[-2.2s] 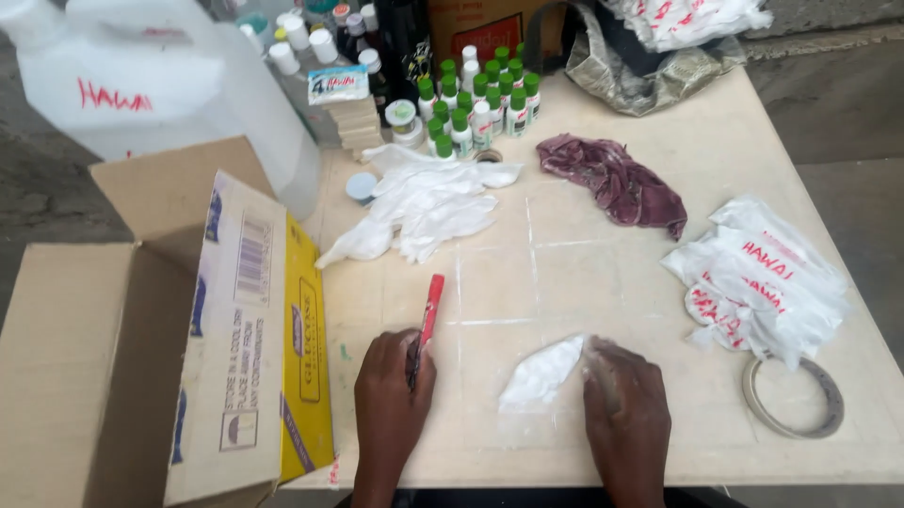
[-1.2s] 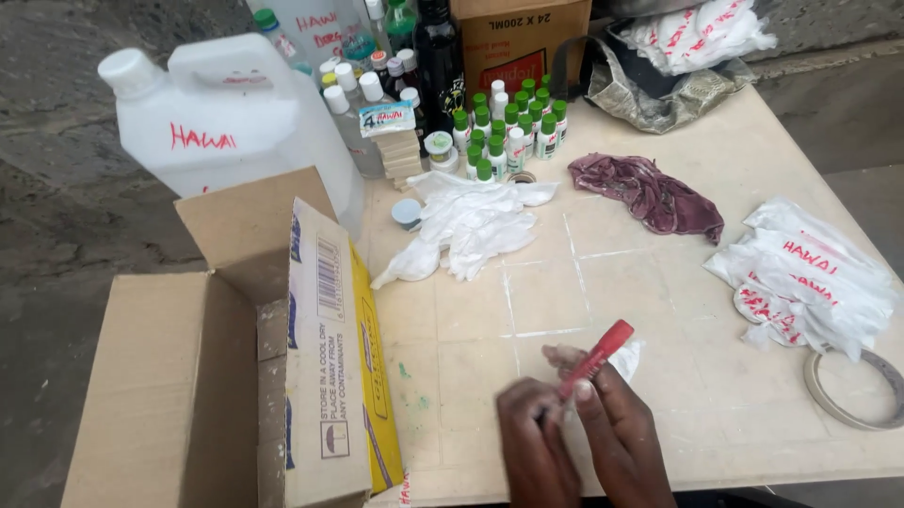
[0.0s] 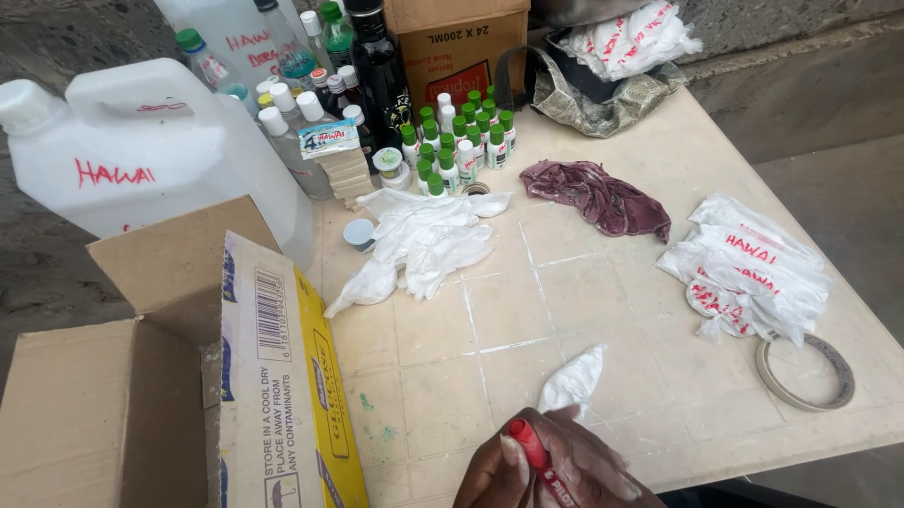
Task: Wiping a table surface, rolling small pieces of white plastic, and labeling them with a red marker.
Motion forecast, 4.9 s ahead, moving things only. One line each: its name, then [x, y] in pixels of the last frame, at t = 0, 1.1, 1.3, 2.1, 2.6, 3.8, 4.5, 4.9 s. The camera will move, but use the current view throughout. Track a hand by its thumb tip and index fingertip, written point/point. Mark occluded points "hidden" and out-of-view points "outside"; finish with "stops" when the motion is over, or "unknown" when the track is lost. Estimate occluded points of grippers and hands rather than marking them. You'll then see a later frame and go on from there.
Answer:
red marker pen: [552, 480] [635, 390] [649, 387] [601, 396] [614, 391] [616, 394] [606, 409] [619, 400]
red marker cap: [524, 435] [546, 459] [554, 453] [559, 434] [563, 433] [546, 446] stops
small rolled white plastic packet: [573, 381] [573, 381] [548, 390] [537, 375] [541, 366] [532, 370] [522, 364] [518, 366]
left hand: [512, 427]/[557, 459] [565, 456]/[555, 465] [569, 450]/[556, 459] [573, 432]/[559, 439] [578, 434]/[564, 436] [564, 444]/[549, 443] [563, 440]/[546, 435] [558, 443]/[541, 444]
right hand: [562, 459]/[530, 459] [650, 376]/[623, 367] [633, 393]/[631, 348] [572, 396]/[560, 371] [586, 380]/[579, 361] [586, 383]/[581, 363] [573, 396]/[574, 378] [584, 384]/[583, 366]

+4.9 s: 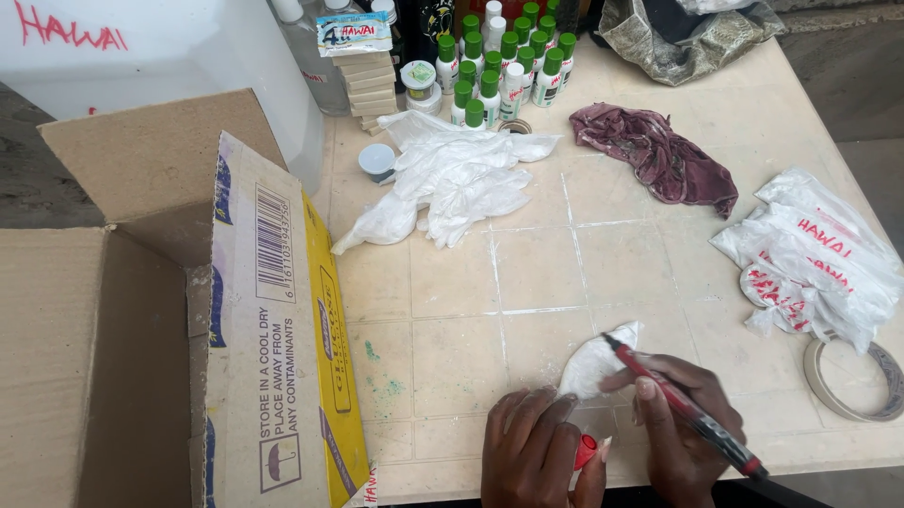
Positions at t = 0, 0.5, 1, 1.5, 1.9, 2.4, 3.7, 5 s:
red marker pen: [685, 406] [673, 406] [656, 401] [651, 398] [657, 393] [661, 394] [669, 395] [670, 389]
left hand: [604, 444]/[582, 440] [602, 437]/[581, 432] [598, 431]/[582, 421] [592, 434]/[578, 426] [592, 432]/[574, 433] [593, 434]/[575, 432] stops
right hand: [644, 382]/[643, 360] [623, 409]/[615, 390] [607, 410]/[603, 392] [603, 407]/[604, 393] [609, 397]/[604, 381] [613, 403]/[608, 392] [617, 399]/[617, 385] [620, 393]/[619, 377]

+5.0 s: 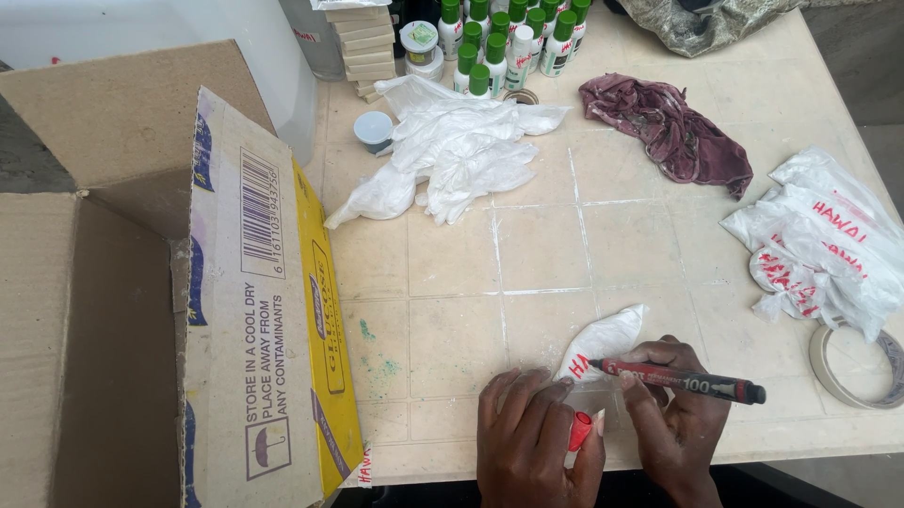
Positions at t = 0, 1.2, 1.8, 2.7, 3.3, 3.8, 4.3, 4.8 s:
red marker pen: [677, 380] [673, 380] [684, 374] [681, 374] [681, 375] [680, 373] [699, 375] [691, 377]
right hand: [624, 383]/[623, 366] [618, 375]/[623, 359] [629, 372]/[634, 355] [626, 369]/[629, 355] [626, 372]/[631, 355] [626, 369]/[631, 353] [648, 372]/[647, 355] [636, 373]/[640, 361]

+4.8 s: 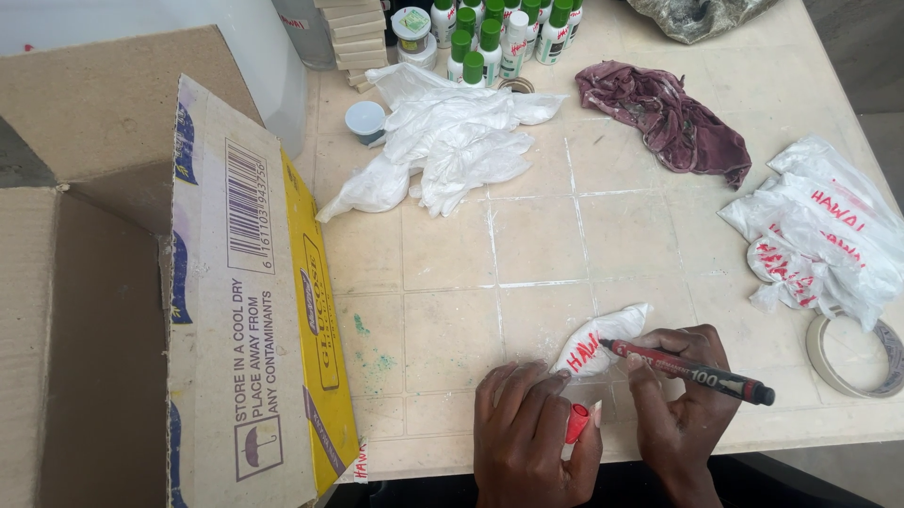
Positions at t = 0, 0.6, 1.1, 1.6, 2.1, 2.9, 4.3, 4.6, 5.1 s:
red marker pen: [688, 368] [683, 359] [691, 366] [697, 362] [705, 363] [701, 360] [710, 479] [596, 490] [569, 480]
red marker cap: [575, 422] [575, 421] [575, 421] [575, 421] [575, 421] [575, 420] [506, 410] [551, 434] [568, 443]
left hand: [596, 415]/[576, 407] [594, 416]/[575, 408] [595, 413]/[575, 405] [594, 415]/[575, 407] [593, 414]/[574, 406] [593, 416]/[573, 405] [487, 393]/[466, 333] [606, 474]/[533, 405] [528, 417]/[580, 434]
right hand: [632, 365]/[637, 353] [632, 355]/[636, 343] [639, 363]/[640, 349] [646, 352]/[650, 340] [651, 353]/[650, 346] [647, 351]/[644, 342] [681, 458]/[685, 457] [584, 501]/[620, 485] [572, 487]/[577, 495]

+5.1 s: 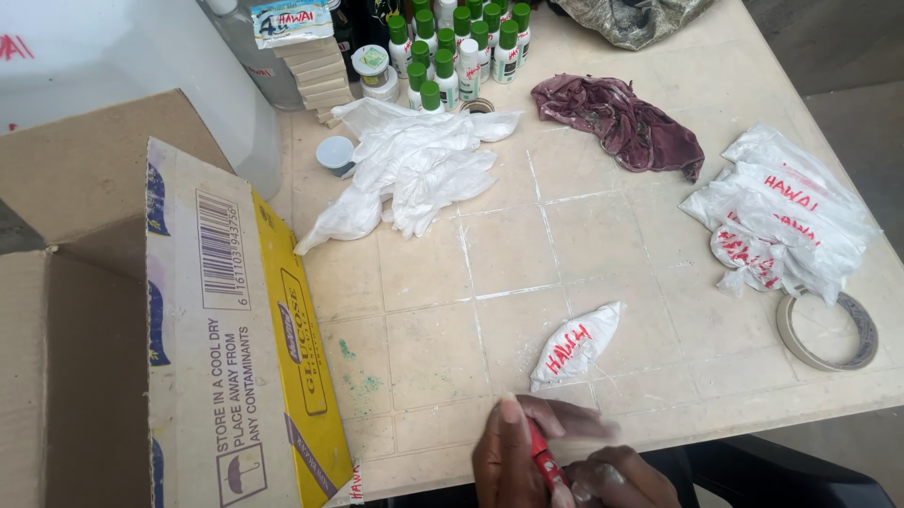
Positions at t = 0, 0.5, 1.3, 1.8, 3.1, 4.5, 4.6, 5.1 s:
red marker pen: [552, 476] [584, 453] [479, 442] [517, 401] [690, 414] stops
red marker cap: [534, 436] [531, 435] [428, 398] [454, 345] [516, 329] stops
small rolled white plastic packet: [576, 346] [576, 346] [576, 346] [576, 346] [588, 326] [660, 290] [669, 285] [781, 253]
left hand: [497, 416]/[551, 428] [498, 419]/[550, 427] [405, 379]/[428, 367] [470, 338]/[452, 320] [565, 356]/[560, 341] [614, 288]/[617, 276] [623, 282]/[624, 269] [728, 239]/[740, 227]
right hand: [561, 483]/[567, 491] [587, 453]/[601, 505] [633, 357]/[626, 327] [634, 361]/[635, 326] [623, 338]/[609, 301] [694, 307]/[693, 289] [702, 305]/[702, 287] [789, 298]/[816, 286]

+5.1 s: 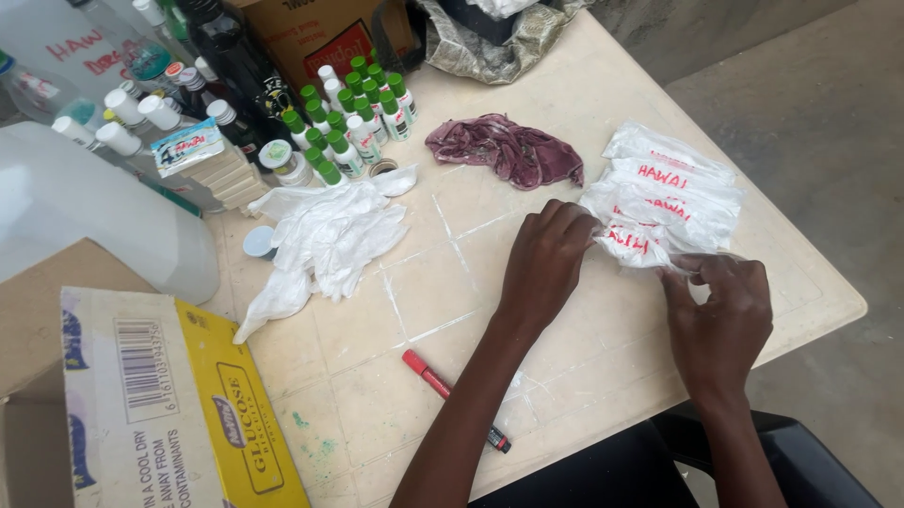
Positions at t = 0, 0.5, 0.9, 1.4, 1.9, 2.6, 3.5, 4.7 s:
red marker pen: [451, 397] [451, 397] [451, 397] [356, 452] [335, 457] [317, 465] [275, 481] [253, 443]
red marker cap: [415, 363] [415, 363] [415, 363] [399, 376] [379, 372] [367, 375] [353, 380] [316, 389]
small rolled white plastic packet: [631, 244] [637, 265] stops
maroon cloth rag: [506, 150] [506, 150] [506, 150] [529, 153] [504, 197] [506, 190] [499, 225] [422, 400]
left hand: [591, 240]/[596, 228] [553, 273]/[567, 247] [485, 391]/[448, 359] [443, 436]/[439, 388] [406, 434]/[388, 384] [397, 439]/[379, 398] [384, 442]/[365, 400] [359, 430]/[327, 408]
right hand: [663, 279]/[679, 263] [681, 295]/[694, 265] [553, 167]/[564, 125] [502, 167]/[472, 142] [453, 218]/[425, 201] [493, 173]/[472, 169] [486, 202]/[478, 188] [405, 450]/[382, 410]

